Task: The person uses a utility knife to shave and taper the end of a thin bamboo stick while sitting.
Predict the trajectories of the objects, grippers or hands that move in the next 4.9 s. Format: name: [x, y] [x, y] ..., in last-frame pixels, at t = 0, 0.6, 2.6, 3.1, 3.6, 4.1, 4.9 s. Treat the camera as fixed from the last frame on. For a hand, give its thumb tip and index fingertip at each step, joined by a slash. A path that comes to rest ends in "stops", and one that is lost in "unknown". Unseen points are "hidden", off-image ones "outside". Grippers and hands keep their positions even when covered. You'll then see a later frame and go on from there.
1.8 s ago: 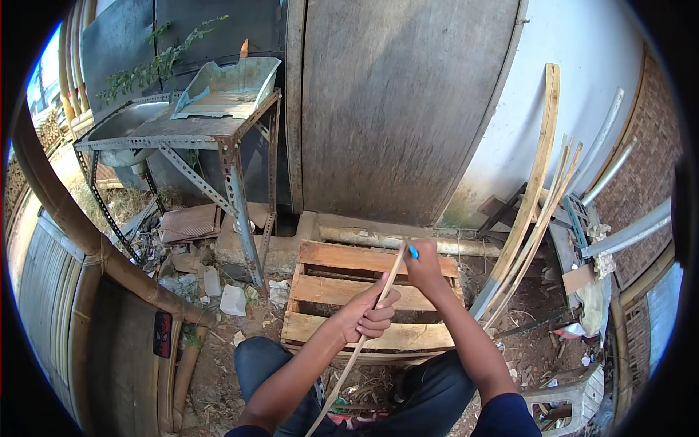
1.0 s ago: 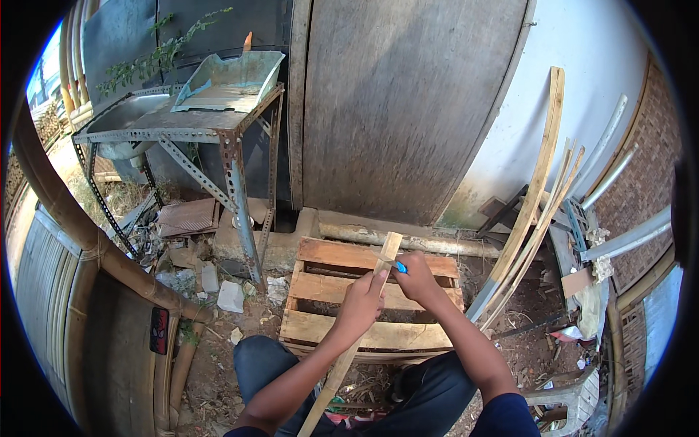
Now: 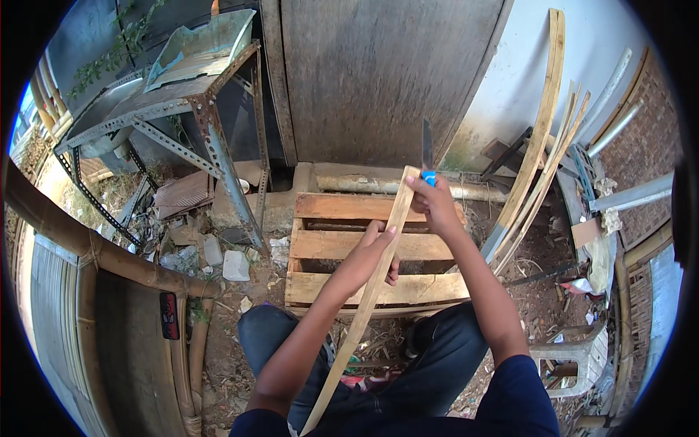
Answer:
thin flat bamboo stick: [370, 297] [400, 274] [380, 253] [403, 255] [374, 257] [379, 265] [379, 263]
knife with blue handle: [428, 169] [472, 165] [396, 230] [452, 168] [402, 190] [400, 217] [432, 177]
left hand: [392, 228]/[393, 239] [414, 250]/[417, 262] [383, 225]/[387, 251] [403, 235]/[406, 263] [376, 216]/[385, 245] [381, 224]/[387, 257] [382, 220]/[388, 252]
right hand: [410, 178]/[424, 190] [467, 167]/[467, 182] [394, 224]/[396, 222] [443, 173]/[446, 184] [389, 208]/[392, 214] [399, 209]/[404, 212] [421, 184]/[430, 199]

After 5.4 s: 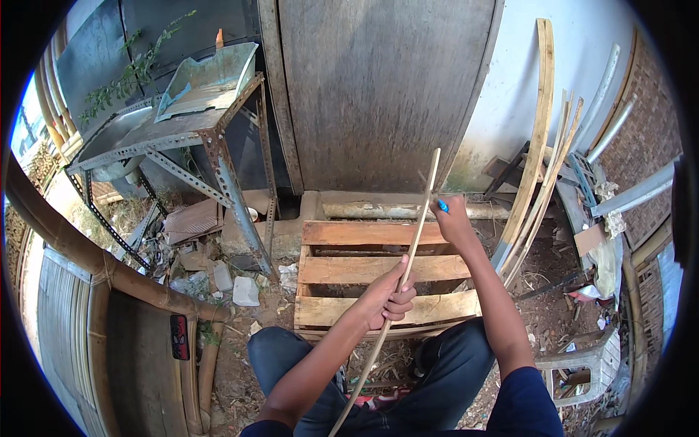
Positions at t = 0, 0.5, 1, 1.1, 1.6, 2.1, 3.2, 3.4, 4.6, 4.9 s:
thin flat bamboo stick: [399, 293] [391, 295] [379, 290] [380, 291] [384, 290] [381, 292] [381, 292] [373, 289] [380, 284] [408, 301]
knife with blue handle: [439, 201] [420, 203] [397, 243] [400, 246] [425, 211] [420, 204] [469, 199] [427, 214] [405, 234] [460, 192]
left hand: [401, 255]/[401, 289] [396, 255]/[398, 283] [384, 250]/[389, 277] [387, 252]/[390, 279] [394, 254]/[395, 279] [392, 258]/[393, 283] [393, 252]/[396, 276] [378, 243]/[383, 268] [382, 244]/[384, 275] [407, 265]/[407, 299]
right hand: [431, 208]/[438, 215] [418, 212]/[424, 218] [398, 247]/[403, 248] [400, 243]/[405, 244] [422, 216]/[430, 222] [417, 209]/[423, 216] [460, 208]/[465, 216] [419, 219]/[430, 225] [408, 232]/[418, 242] [446, 196]/[453, 210]

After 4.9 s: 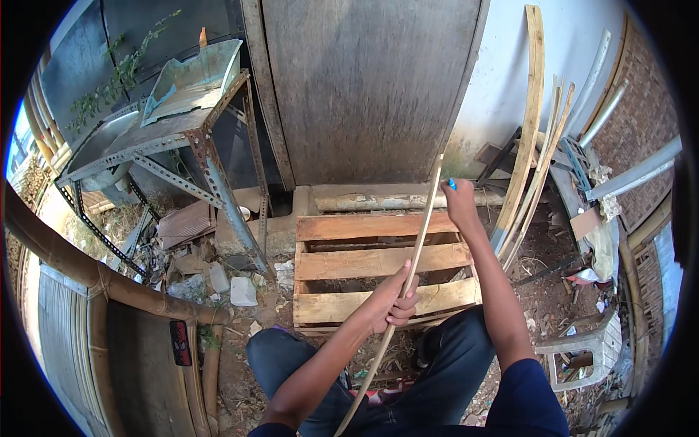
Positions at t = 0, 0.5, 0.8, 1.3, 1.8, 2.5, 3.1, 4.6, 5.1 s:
thin flat bamboo stick: [404, 295] [368, 282] [368, 283] [374, 285] [405, 297] [407, 294] [373, 289] stops
knife with blue handle: [450, 181] [438, 199] [432, 205] [405, 224] [446, 194] [456, 185] [398, 240] stops
left hand: [401, 259]/[403, 293] [372, 239]/[379, 266] [378, 243]/[380, 264] [376, 242]/[383, 268] [405, 259]/[407, 293] [410, 264]/[412, 290] [381, 248]/[388, 273] stops
right hand: [436, 187]/[444, 201] [422, 204]/[434, 219] [415, 222]/[417, 225] [393, 239]/[402, 238] [435, 203]/[441, 211] [447, 188]/[452, 198] [391, 244]/[399, 248] [397, 243]/[408, 245] [402, 237]/[405, 237]

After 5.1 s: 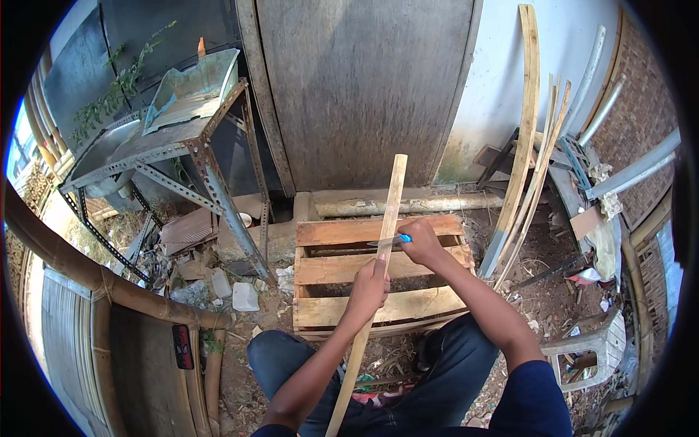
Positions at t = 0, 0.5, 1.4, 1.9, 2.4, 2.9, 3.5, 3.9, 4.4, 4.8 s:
thin flat bamboo stick: [374, 295] [408, 308] [399, 295] [385, 293] [386, 293] [382, 286] [369, 287] [364, 290] [405, 294] [379, 293]
knife with blue handle: [400, 238] [468, 189] [436, 196] [409, 230] [409, 216] [440, 201] [420, 203] [389, 241] [460, 185] [419, 218]
left hand: [381, 256]/[384, 279] [423, 275]/[422, 301] [398, 260]/[400, 294] [388, 255]/[391, 283] [390, 259]/[396, 288] [384, 249]/[396, 276] [373, 243]/[384, 260] [377, 249]/[380, 267] [411, 266]/[415, 289] [382, 249]/[383, 280]
right hand: [401, 239]/[405, 240] [459, 193]/[460, 204] [420, 209]/[430, 217] [405, 239]/[413, 239] [415, 209]/[422, 213] [439, 202]/[444, 212] [408, 217]/[419, 230] [389, 243]/[399, 245] [450, 186]/[455, 196] [411, 223]/[424, 227]

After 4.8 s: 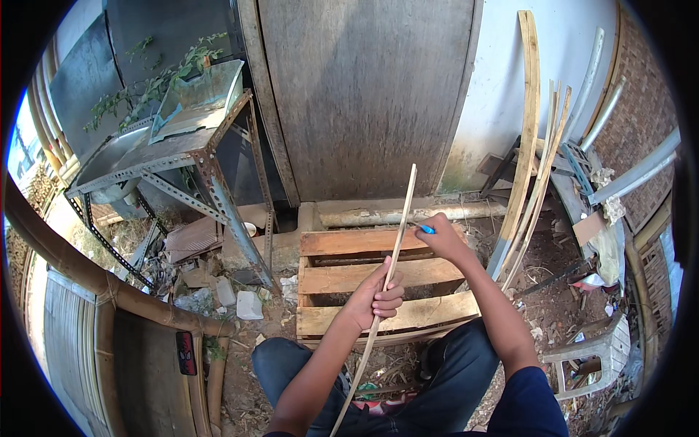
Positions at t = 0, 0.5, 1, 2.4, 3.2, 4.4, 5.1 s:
thin flat bamboo stick: [382, 302] [407, 301] [395, 302] [437, 323] [383, 300] [400, 304] [401, 304]
knife with blue handle: [423, 227] [445, 196] [427, 206] [464, 188] [400, 253] [440, 201] [443, 192]
left hand: [385, 258]/[386, 289] [404, 270]/[405, 300] [398, 268]/[400, 292] [441, 292]/[440, 318] [384, 260]/[387, 287] [403, 269]/[408, 296] [403, 272]/[408, 296]
right hand: [414, 232]/[428, 236] [433, 207]/[441, 216] [419, 219]/[427, 223] [453, 194]/[458, 206] [394, 256]/[404, 256] [431, 209]/[437, 220] [434, 204]/[440, 211]

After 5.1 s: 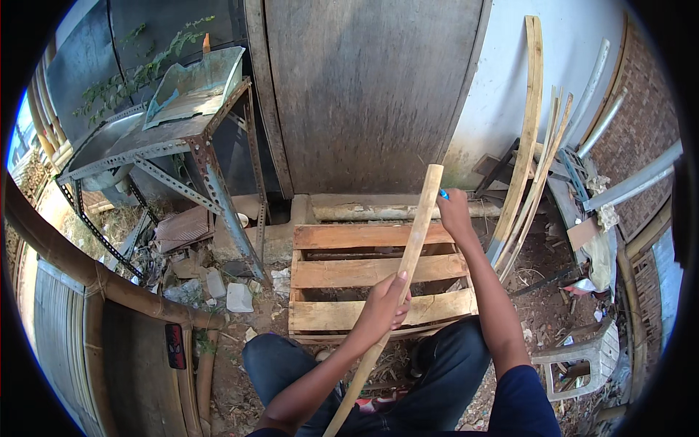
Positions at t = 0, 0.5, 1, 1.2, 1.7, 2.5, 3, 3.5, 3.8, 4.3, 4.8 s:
thin flat bamboo stick: [396, 303] [370, 294] [368, 298] [378, 302] [380, 304] [377, 297] [377, 305] [387, 305] [372, 302] [379, 304] [424, 319]
knife with blue handle: [441, 191] [396, 243] [385, 247] [406, 220] [402, 235] [393, 250] [405, 220] [414, 219] [391, 241] [404, 223] [442, 206]
left hand: [400, 270]/[404, 295] [370, 251]/[376, 280] [370, 253]/[377, 284] [379, 258]/[386, 289] [379, 258]/[386, 288] [378, 257]/[384, 285] [379, 258]/[386, 284] [387, 262]/[393, 291] [373, 257]/[380, 284] [380, 262]/[387, 289] [427, 288]/[426, 319]
right hand: [431, 202]/[437, 210] [397, 242]/[409, 244] [389, 247]/[396, 250] [400, 226]/[407, 231] [400, 236]/[406, 241] [392, 253]/[401, 254] [401, 225]/[407, 229] [407, 224]/[413, 228] [390, 243]/[399, 247] [402, 230]/[409, 236] [436, 209]/[444, 217]

